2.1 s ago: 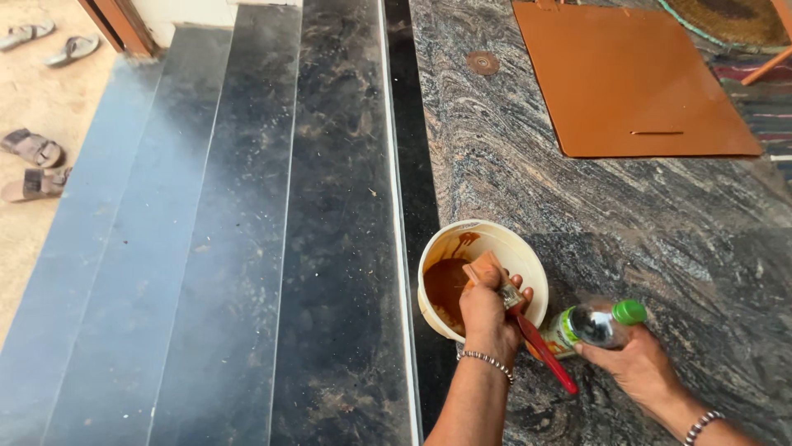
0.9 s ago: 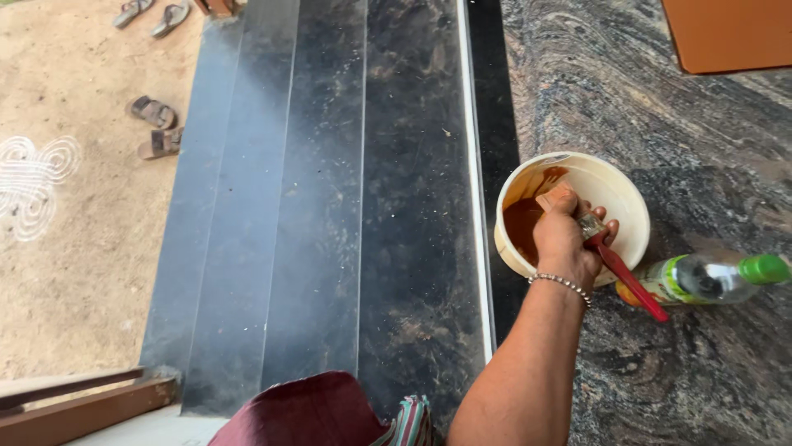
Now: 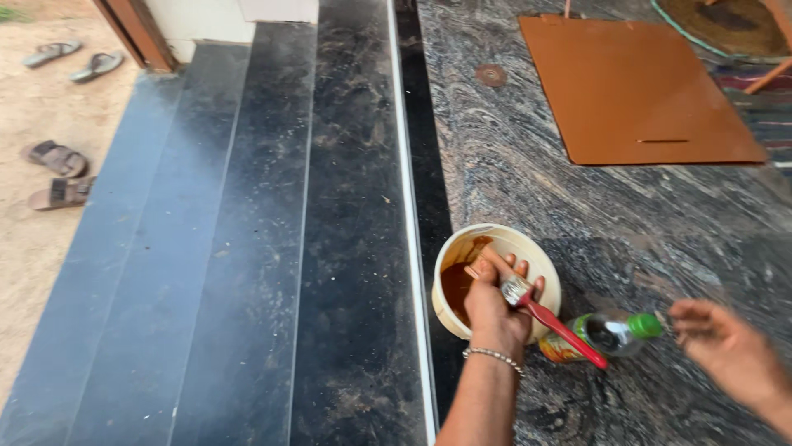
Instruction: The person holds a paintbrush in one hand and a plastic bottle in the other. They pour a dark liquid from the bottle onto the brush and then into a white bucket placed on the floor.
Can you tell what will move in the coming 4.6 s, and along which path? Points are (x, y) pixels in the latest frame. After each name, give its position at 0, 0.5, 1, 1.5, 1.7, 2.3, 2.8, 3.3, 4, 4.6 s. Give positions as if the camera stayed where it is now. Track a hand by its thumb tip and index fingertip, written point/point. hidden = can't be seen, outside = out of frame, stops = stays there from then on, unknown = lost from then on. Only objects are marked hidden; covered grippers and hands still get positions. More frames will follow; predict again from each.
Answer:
red-handled paintbrush: (532, 305) (517, 313) (528, 305) (544, 296) (537, 299) (535, 305) (541, 308) (537, 313) (541, 319) (547, 323)
plastic bottle with green cap: (594, 337) (610, 328) (679, 322) (655, 282) (645, 289) (620, 276) (621, 278) (622, 283) (617, 285) (613, 287)
left hand: (486, 263)/(498, 257) (485, 259)/(495, 264) (496, 256)/(499, 249) (500, 243)/(512, 237) (504, 243)/(511, 245) (497, 253)/(506, 251) (487, 258)/(510, 251) (490, 259)/(506, 256) (493, 258)/(512, 263) (511, 263)/(517, 259)
right hand: (668, 341)/(674, 303) (574, 350)/(596, 315) (639, 337)/(669, 294) (644, 310)/(664, 239) (636, 314)/(651, 238) (624, 311)/(631, 236) (629, 315)/(630, 239) (630, 316)/(631, 241) (629, 321)/(630, 247) (627, 324)/(630, 252)

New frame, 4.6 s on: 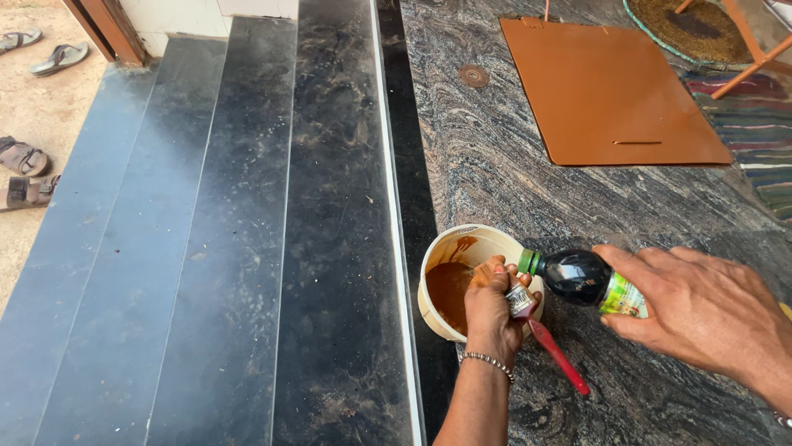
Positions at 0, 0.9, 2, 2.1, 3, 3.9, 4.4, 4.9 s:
red-handled paintbrush: (532, 322) (531, 326) (534, 310) (532, 311) (523, 303) (524, 290) (521, 287) (518, 303)
left hand: (497, 264)/(503, 259) (466, 256)/(496, 280) (467, 256)/(497, 269) (468, 254)/(496, 270) (485, 255)/(501, 257) (502, 252)/(498, 254) (505, 263)/(491, 249) (494, 254)/(499, 258)
right hand: (610, 323)/(612, 253) (611, 318)/(610, 244) (612, 322)/(608, 247) (612, 322)/(608, 249) (609, 319)/(608, 248) (615, 317)/(611, 241) (624, 315)/(615, 242) (623, 313)/(619, 241)

